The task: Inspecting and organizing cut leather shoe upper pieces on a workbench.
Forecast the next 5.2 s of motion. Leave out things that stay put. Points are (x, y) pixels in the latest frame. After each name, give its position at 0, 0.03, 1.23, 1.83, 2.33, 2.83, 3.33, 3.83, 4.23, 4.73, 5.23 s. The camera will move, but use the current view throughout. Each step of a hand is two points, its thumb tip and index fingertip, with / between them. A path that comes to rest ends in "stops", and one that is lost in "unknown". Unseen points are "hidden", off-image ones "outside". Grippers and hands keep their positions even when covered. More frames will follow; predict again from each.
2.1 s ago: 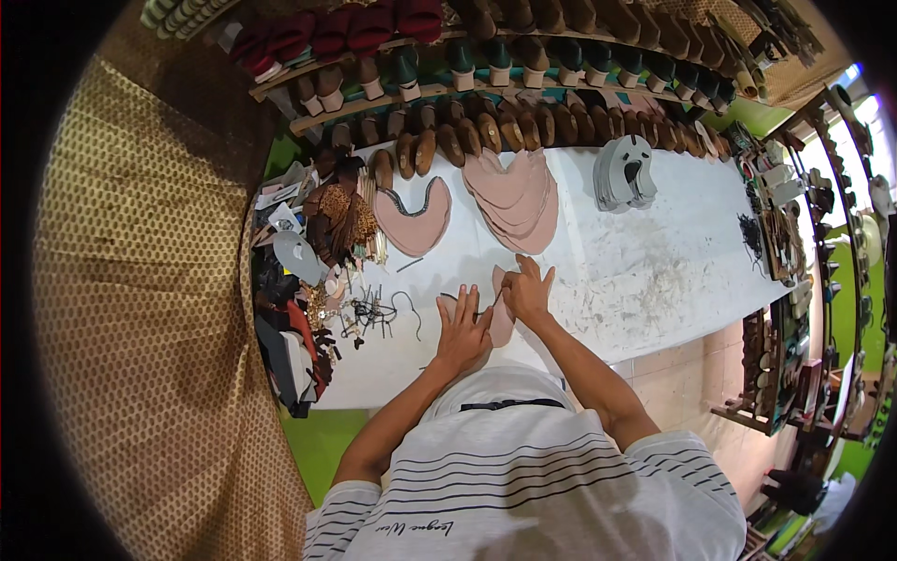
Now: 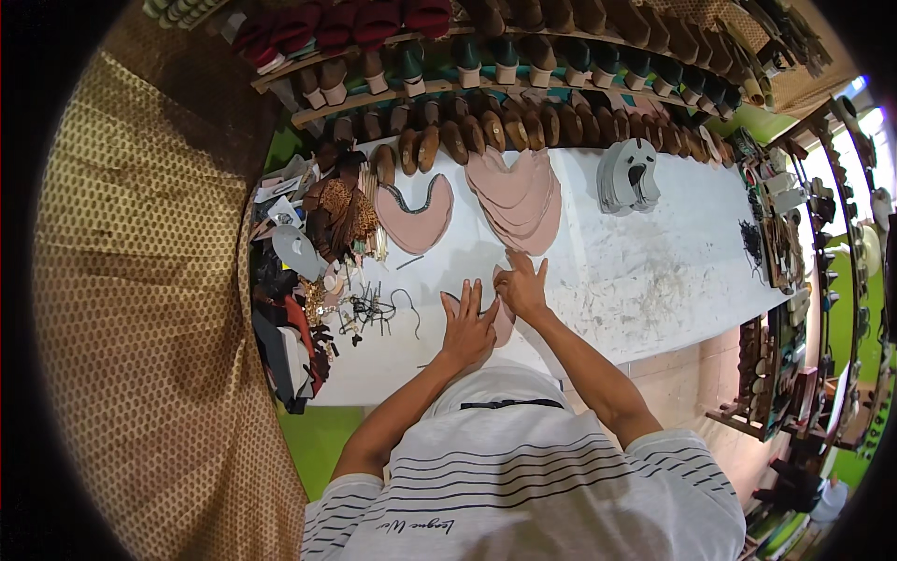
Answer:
pink U-shaped leather upper with black trim: (500, 325) (500, 326) (501, 325) (499, 327) (486, 325) (490, 326) (482, 333) stops
short thin black strip: hidden hidden hidden hidden hidden hidden hidden hidden hidden (391, 276) (473, 298)
left hand: (490, 328)/(497, 299) (490, 328)/(497, 299) (491, 327)/(497, 299) (488, 325)/(497, 298) (470, 345)/(468, 331) (472, 339)/(471, 340) (462, 344)/(462, 343) (367, 309)/(362, 303) (380, 293)/(375, 290) (394, 280)/(393, 279) (474, 305)/(472, 299)
right hand: (501, 286)/(499, 286) (501, 286)/(498, 286) (499, 279)/(502, 276) (503, 299)/(496, 287) (518, 291)/(525, 283) (517, 295)/(520, 294) (513, 315)/(516, 305) (506, 328)/(512, 302) (504, 328)/(512, 302) (512, 313)/(521, 294) (484, 308)/(479, 294)

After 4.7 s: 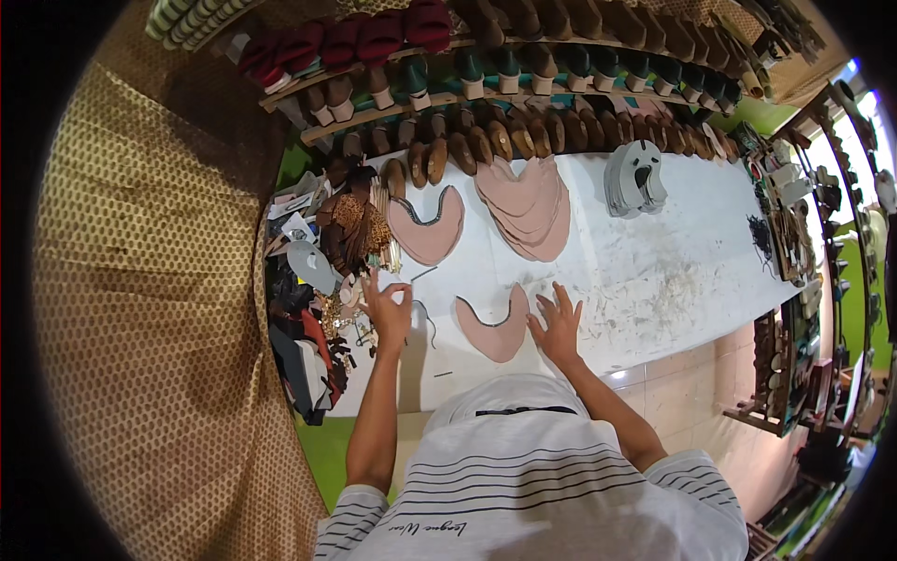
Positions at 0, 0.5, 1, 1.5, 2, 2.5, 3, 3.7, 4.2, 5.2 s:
pink U-shaped leather upper with black trim: (495, 339) (495, 339) (495, 339) (495, 339) (510, 337) (496, 333) (496, 331) (485, 337) (477, 319) (463, 320)
short thin black strip: (406, 286) (488, 305) (502, 305) (508, 301) (513, 296) (521, 294) (528, 301) (529, 302) (514, 304) (532, 301)
left hand: (409, 290)/(408, 289) (490, 312)/(487, 306) (504, 312)/(499, 308) (504, 309)/(501, 305) (513, 333)/(512, 313) (521, 327)/(510, 317) (512, 353)/(506, 345) (457, 319)/(449, 323) (486, 334)/(480, 330) (510, 311)/(510, 308)
right hand: (527, 319)/(535, 300) (499, 314)/(493, 301) (511, 315)/(508, 308) (518, 308)/(517, 305) (519, 296)/(520, 295) (525, 297)/(526, 295) (537, 304)/(536, 302) (539, 304)/(537, 301) (522, 307)/(521, 304) (541, 305)/(541, 302)

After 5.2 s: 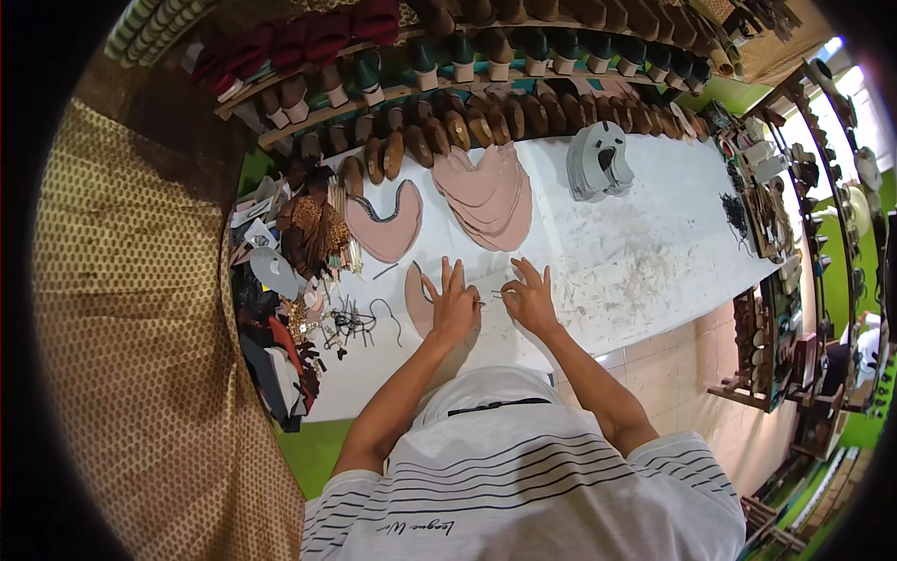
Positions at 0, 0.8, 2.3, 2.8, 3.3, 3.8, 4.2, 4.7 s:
pink U-shaped leather upper with black trim: (428, 317) (430, 314) (450, 314) (424, 319) stops
short thin black strip: (496, 293) (480, 286) (467, 281) (434, 280) (386, 290) stops
short thin black strip: (409, 373) (409, 373) (409, 373) (409, 373) (409, 373) (412, 371) (413, 343) (443, 315)
left hand: (476, 304)/(475, 302) (465, 300)/(464, 294) (452, 301)/(450, 293) (341, 344)/(337, 340) (393, 370)/(389, 364) (416, 377)/(414, 376) (423, 350)/(422, 349) (441, 323)/(439, 317)
right hand: (506, 296)/(507, 294) (489, 290)/(489, 284) (475, 283)/(475, 281) (446, 279)/(446, 274) (398, 289)/(399, 287) (414, 287)/(411, 282) (425, 332)/(419, 324) (461, 322)/(455, 316)

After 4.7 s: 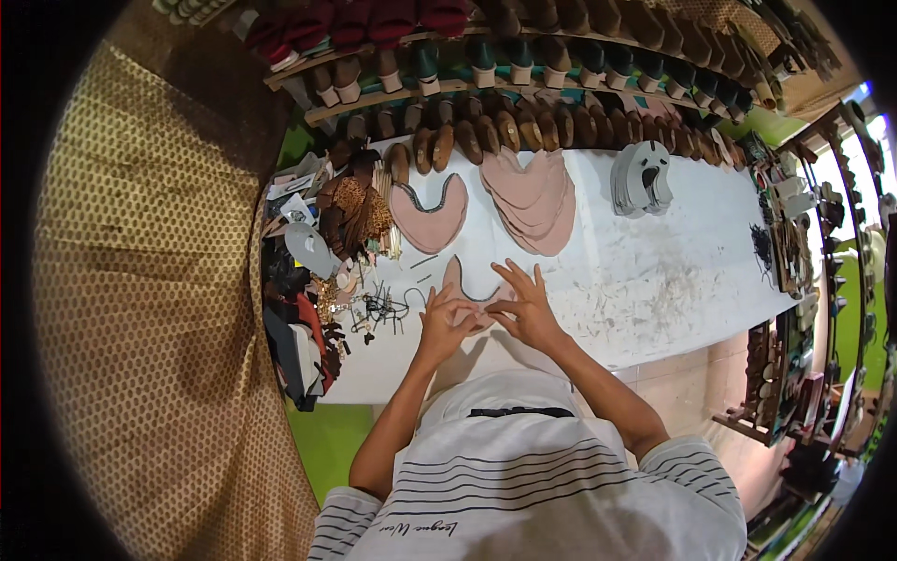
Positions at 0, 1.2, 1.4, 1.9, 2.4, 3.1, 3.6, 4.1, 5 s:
short thin black strip: (482, 310) (502, 286) (502, 286) (503, 285) (503, 285) (507, 283) (507, 280) hidden hidden
left hand: (476, 318)/(474, 312) (504, 317)/(499, 293) (501, 318)/(498, 294) (505, 315)/(503, 287) (506, 314)/(500, 287) (510, 312)/(502, 285) (514, 314)/(506, 283) (518, 315)/(508, 283) (462, 300)/(441, 285)
right hand: (497, 320)/(492, 313) (511, 286)/(510, 284) (512, 286)/(511, 285) (512, 286)/(511, 284) (511, 283)/(511, 283) (515, 280)/(515, 280) (514, 280)/(515, 279) (529, 286)/(521, 278) (510, 307)/(523, 304)

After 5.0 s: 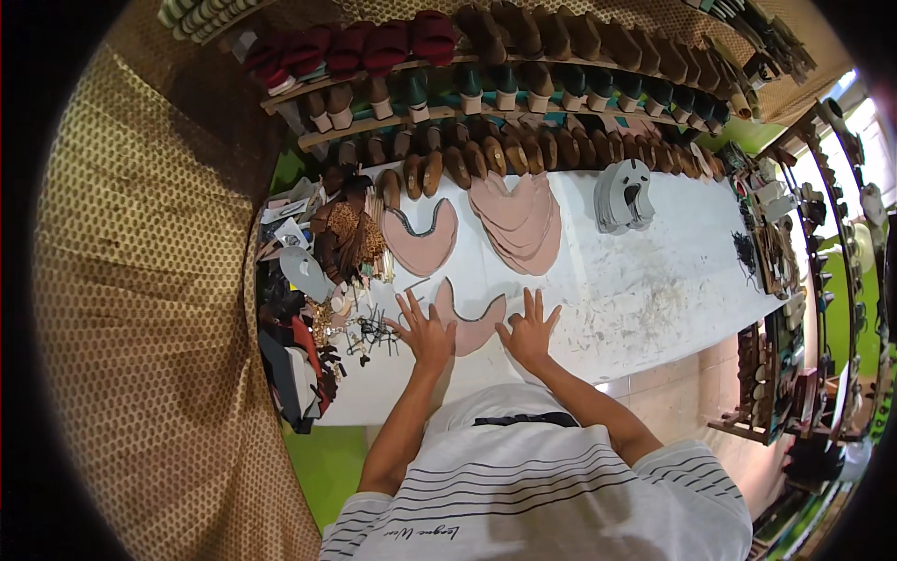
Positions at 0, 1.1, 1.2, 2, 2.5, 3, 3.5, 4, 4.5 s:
pink U-shaped leather upper with black trim: (467, 334) (417, 259) stops
plain pink U-shaped leather upper: (509, 210) (509, 210) (509, 210) (509, 210) (511, 207) (501, 200) (495, 170) (516, 175) (472, 280)
left hand: (454, 322)/(433, 309) (391, 256)/(385, 259) (388, 254)/(383, 257) (495, 236)/(494, 224) (500, 227)/(499, 225) (524, 242)/(520, 228) (530, 256)/(511, 234) (495, 240)/(452, 212) (464, 300)/(469, 285)
right hand: (501, 327)/(513, 323) (453, 234)/(458, 235) (450, 231)/(455, 232) (538, 248)/(541, 236) (521, 234)/(515, 214) (516, 211)/(513, 208) (514, 174)/(510, 170) (525, 172)/(515, 161) (504, 283)/(498, 275)

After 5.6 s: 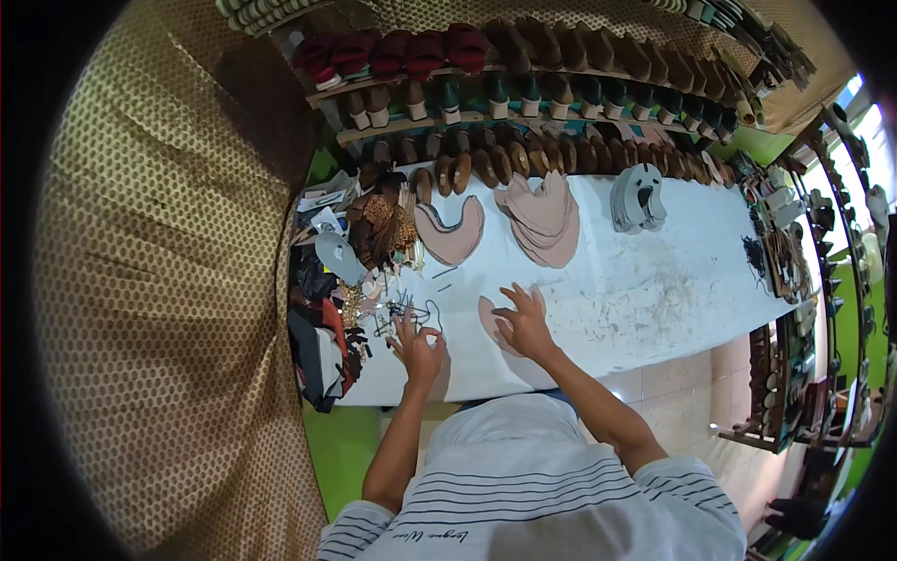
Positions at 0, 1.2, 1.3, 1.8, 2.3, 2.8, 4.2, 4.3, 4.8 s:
plain pink U-shaped leather upper: (507, 334) (514, 309) stops
long thin black strip: (436, 334) (403, 334) (405, 336) (404, 333) (396, 323) (465, 317) (519, 334) stops
left hand: (439, 339)/(436, 337) (389, 339)/(386, 337) (390, 342)/(387, 340) (376, 338)/(375, 339) (371, 333)/(368, 332) (456, 321)/(454, 318) (484, 336)/(482, 333) (483, 335)/(480, 332) (472, 326)/(471, 322)
right hand: (500, 326)/(495, 315) (423, 339)/(416, 330) (425, 338)/(420, 331) (435, 336)/(433, 333) (455, 319)/(452, 314) (471, 331)/(465, 318) (506, 335)/(504, 329) (496, 335)/(496, 329) (492, 332)/(494, 330)

